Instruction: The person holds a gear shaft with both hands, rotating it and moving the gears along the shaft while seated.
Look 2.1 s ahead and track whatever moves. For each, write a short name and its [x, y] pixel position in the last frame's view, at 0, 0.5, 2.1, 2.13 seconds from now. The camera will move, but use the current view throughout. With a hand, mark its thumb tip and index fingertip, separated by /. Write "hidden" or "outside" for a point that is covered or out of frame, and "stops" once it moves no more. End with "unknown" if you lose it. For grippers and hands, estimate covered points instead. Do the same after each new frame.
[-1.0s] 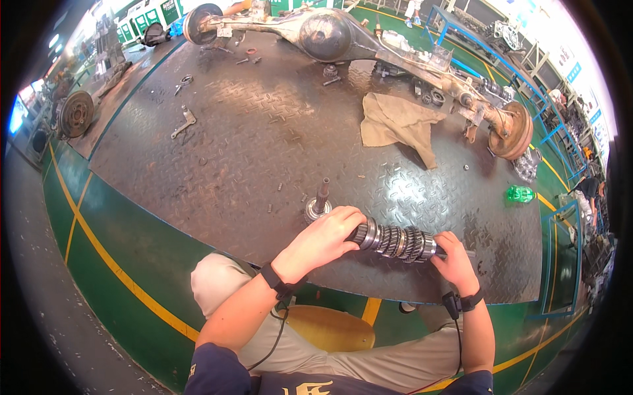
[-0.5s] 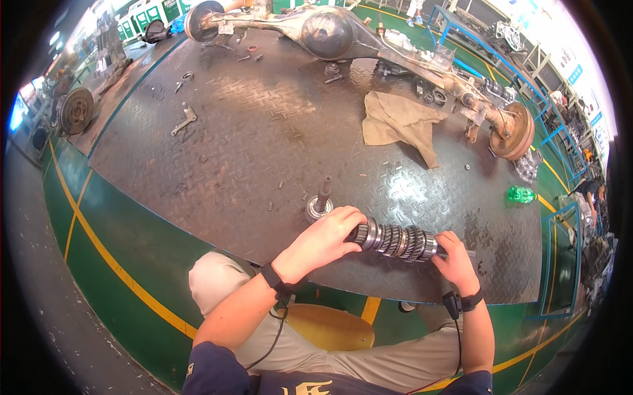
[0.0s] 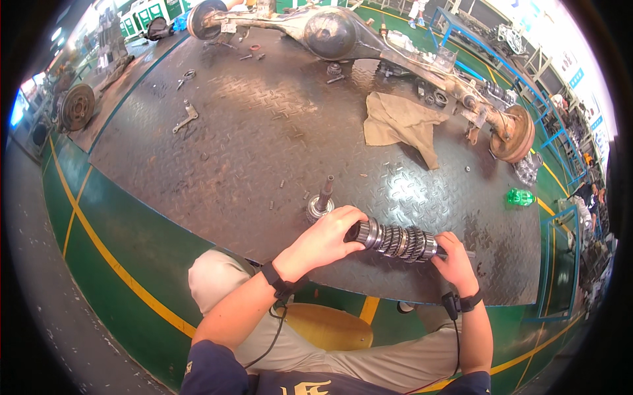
left hand: [361, 245]/[365, 218] [361, 243]/[366, 217] [370, 237]/[374, 214] [370, 236]/[374, 213]

